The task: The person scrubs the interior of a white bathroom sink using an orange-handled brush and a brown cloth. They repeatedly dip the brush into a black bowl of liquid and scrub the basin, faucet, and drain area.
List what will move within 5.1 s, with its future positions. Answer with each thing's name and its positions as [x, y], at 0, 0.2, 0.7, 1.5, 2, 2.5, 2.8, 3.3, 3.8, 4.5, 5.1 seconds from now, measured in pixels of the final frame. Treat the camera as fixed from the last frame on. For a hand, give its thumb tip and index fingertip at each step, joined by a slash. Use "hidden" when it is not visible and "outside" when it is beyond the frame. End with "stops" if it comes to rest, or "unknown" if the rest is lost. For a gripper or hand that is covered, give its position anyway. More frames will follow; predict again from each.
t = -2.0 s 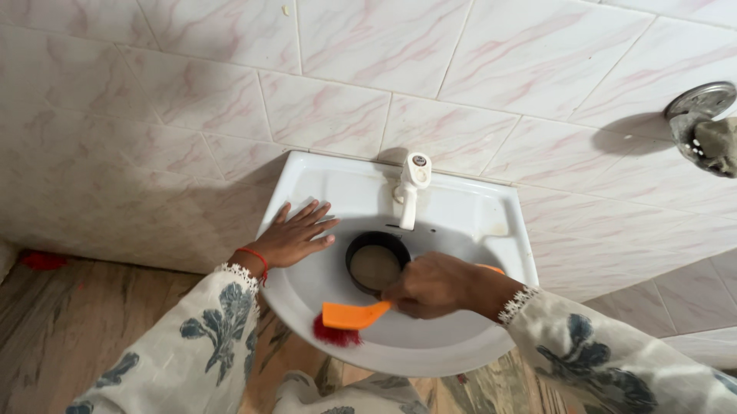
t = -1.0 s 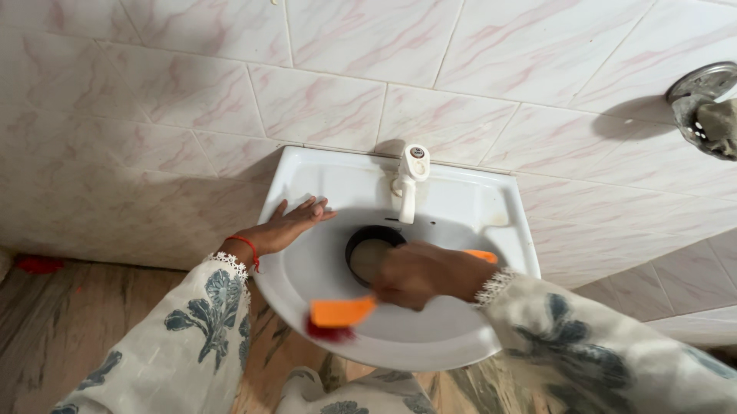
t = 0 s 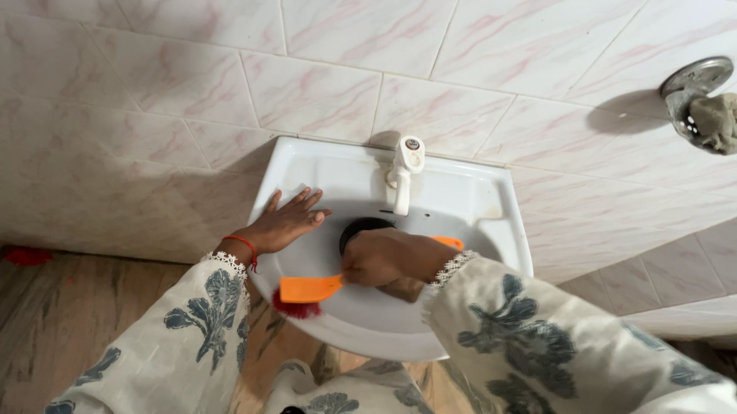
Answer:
orange scrub brush with red bristles: [336, 282] [413, 303] [386, 294] [380, 287] [424, 285] [434, 286] [374, 277] [372, 275] [362, 268] [423, 283] [431, 300]
left hand: [320, 221]/[329, 212] [323, 225]/[328, 212] [322, 226]/[326, 212] [326, 249]/[328, 214] [327, 247]/[329, 208] [325, 250]/[331, 211] [324, 252]/[331, 213] [325, 253]/[329, 213] [327, 252]/[328, 213] [326, 251]/[328, 213] [355, 240]/[361, 204]
right hand: [352, 278]/[360, 277] [423, 303]/[415, 301] [396, 298]/[395, 297] [404, 295]/[384, 291] [441, 296]/[442, 292] [446, 299]/[455, 298] [390, 292]/[392, 292] [378, 292]/[389, 292] [372, 291]/[387, 292] [440, 295]/[451, 294] [424, 310]/[436, 307]

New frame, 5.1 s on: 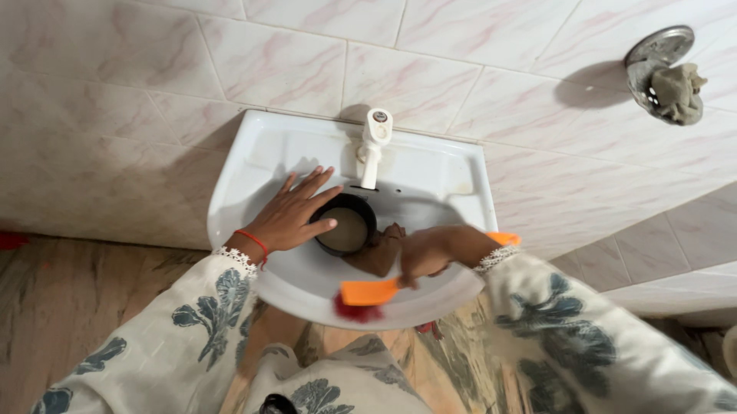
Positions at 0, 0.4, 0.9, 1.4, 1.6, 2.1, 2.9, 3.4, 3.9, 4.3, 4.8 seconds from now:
orange scrub brush with red bristles: [394, 284] [461, 269] [472, 272] [433, 228] [428, 243] [414, 238] [454, 224] stops
black bowl: [344, 224] [344, 224] [344, 224] [344, 224] [344, 224] [344, 224] [344, 242] [347, 246] stops
brown cloth: [379, 253] [379, 253] [379, 253] [379, 253] [379, 253] [379, 253] [377, 270] [398, 267] [382, 205] [385, 195] [372, 196]
left hand: [333, 225]/[338, 188] [349, 230]/[357, 190] [345, 232]/[351, 191] [335, 242]/[344, 211] [331, 250]/[339, 218] [323, 259]/[330, 228] [321, 262]/[328, 229] [325, 266]/[332, 233] [373, 163]/[381, 166] [382, 155]/[353, 144] [368, 152]/[348, 151]
right hand: [404, 292]/[417, 289] [476, 266]/[483, 260] [472, 259]/[473, 243] [443, 228]/[446, 225] [441, 238]/[436, 235] [419, 230]/[420, 223] [381, 261]/[391, 262] [399, 236]/[396, 250] [390, 172]/[382, 172] [366, 168]/[375, 186] [366, 156]/[362, 180]

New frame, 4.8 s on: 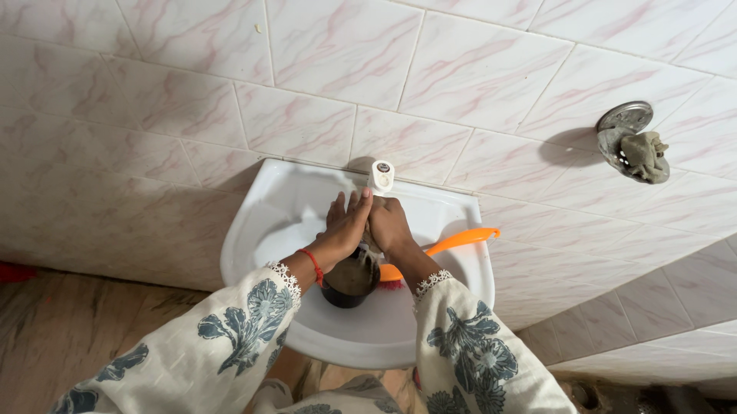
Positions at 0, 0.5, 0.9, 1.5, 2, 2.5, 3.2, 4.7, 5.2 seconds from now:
orange scrub brush with red bristles: [435, 250] [435, 250] [435, 250] [435, 250] [435, 250] [435, 250] [435, 250] [430, 172] [421, 182]
black bowl: [349, 279] [349, 279] [349, 279] [349, 279] [341, 276] [420, 279] [467, 206] [506, 214] [506, 214]
brown cloth: [371, 232] [400, 216] [431, 189] [430, 215] stops
left hand: [369, 195]/[352, 193] [377, 179]/[375, 183] [369, 182]/[368, 188] [351, 188]/[345, 188] [348, 190]/[347, 193] [380, 197]/[368, 188] [401, 224]/[386, 189] [358, 180]/[335, 152] [388, 169]/[366, 137]
right hand: [368, 198]/[364, 218] [394, 221]/[407, 193] [430, 200]/[431, 181] [376, 265]/[385, 263] [368, 274]/[370, 265] [447, 265]/[440, 255] [486, 217]/[489, 208] [429, 184]/[417, 168] [424, 198]/[425, 194]

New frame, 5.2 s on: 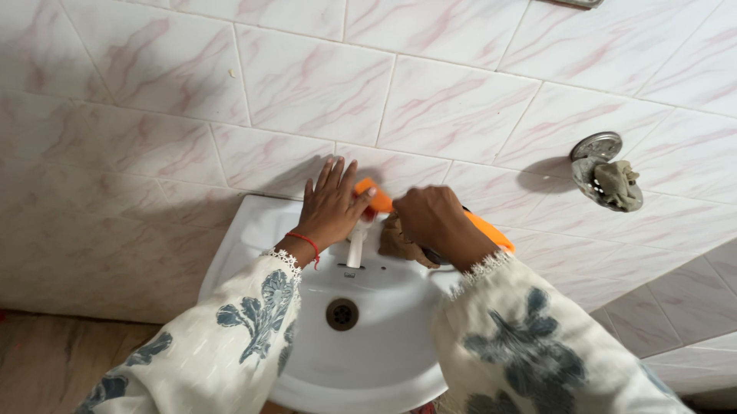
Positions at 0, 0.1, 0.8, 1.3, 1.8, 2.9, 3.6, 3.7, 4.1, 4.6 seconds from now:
orange scrub brush with red bristles: [391, 207] [392, 222] [392, 202] [397, 225] [408, 242] [393, 251] [389, 276] [401, 266] [313, 264] [337, 236]
left hand: [372, 193]/[352, 163] [370, 187]/[349, 157] [381, 191]/[372, 170] [378, 190]/[366, 167] [362, 197]/[350, 175] [381, 222]/[376, 205] [370, 207]/[354, 201] [365, 201]/[337, 185] [336, 238]/[334, 259] [327, 246]/[328, 246]
right hand: [407, 220]/[408, 216] [404, 232]/[415, 232] [404, 211]/[412, 211] [405, 237]/[416, 229] [413, 253]/[418, 249] [391, 257]/[383, 257] [402, 286]/[395, 275] [407, 273]/[398, 260] [337, 252]/[328, 248] [347, 208]/[352, 198]

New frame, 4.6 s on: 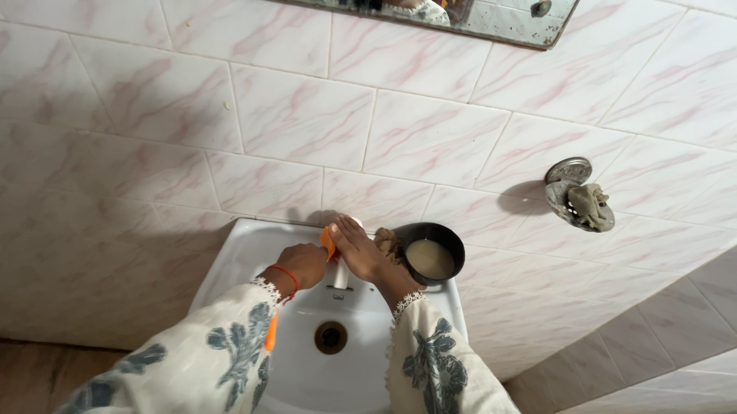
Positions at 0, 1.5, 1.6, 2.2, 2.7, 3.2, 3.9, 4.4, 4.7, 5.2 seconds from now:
orange scrub brush with red bristles: [325, 255] [385, 262] [389, 263] [410, 306] [372, 279] [376, 280] [375, 284] [377, 267] [382, 265] [379, 276]
left hand: [315, 265]/[316, 266] [320, 238]/[324, 242] [315, 231]/[318, 234] [338, 266]/[331, 245] [343, 277]/[344, 252] [344, 273]/[342, 253] [341, 274]/[342, 260] [349, 273]/[347, 247] stops
right hand: [333, 228]/[338, 218] [387, 267]/[382, 254] [392, 267]/[387, 254] [410, 308]/[407, 303] [368, 282]/[366, 287] [376, 280]/[370, 283] [376, 281]/[370, 280] [380, 271]/[381, 277] [384, 266]/[382, 265] [379, 273]/[378, 274]

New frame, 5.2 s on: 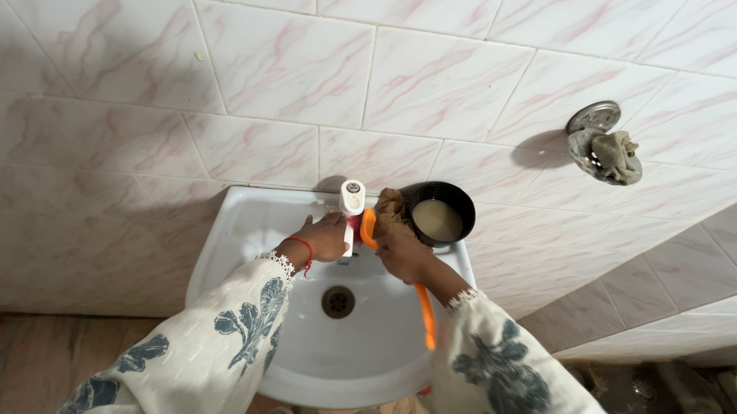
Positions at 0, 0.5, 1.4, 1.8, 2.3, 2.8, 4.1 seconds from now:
orange scrub brush with red bristles: [377, 247] [382, 263] [272, 230] [317, 218] [249, 213] [273, 214] [286, 219]
left hand: [346, 245]/[343, 214] [342, 242]/[339, 212] [269, 237]/[267, 233] [313, 237]/[314, 232] [246, 231]/[244, 232] [271, 229]/[269, 227] [279, 235]/[279, 223]
right hand: [377, 245]/[376, 246] [383, 265]/[378, 261] [320, 198]/[333, 168] [320, 201]/[338, 172] stops

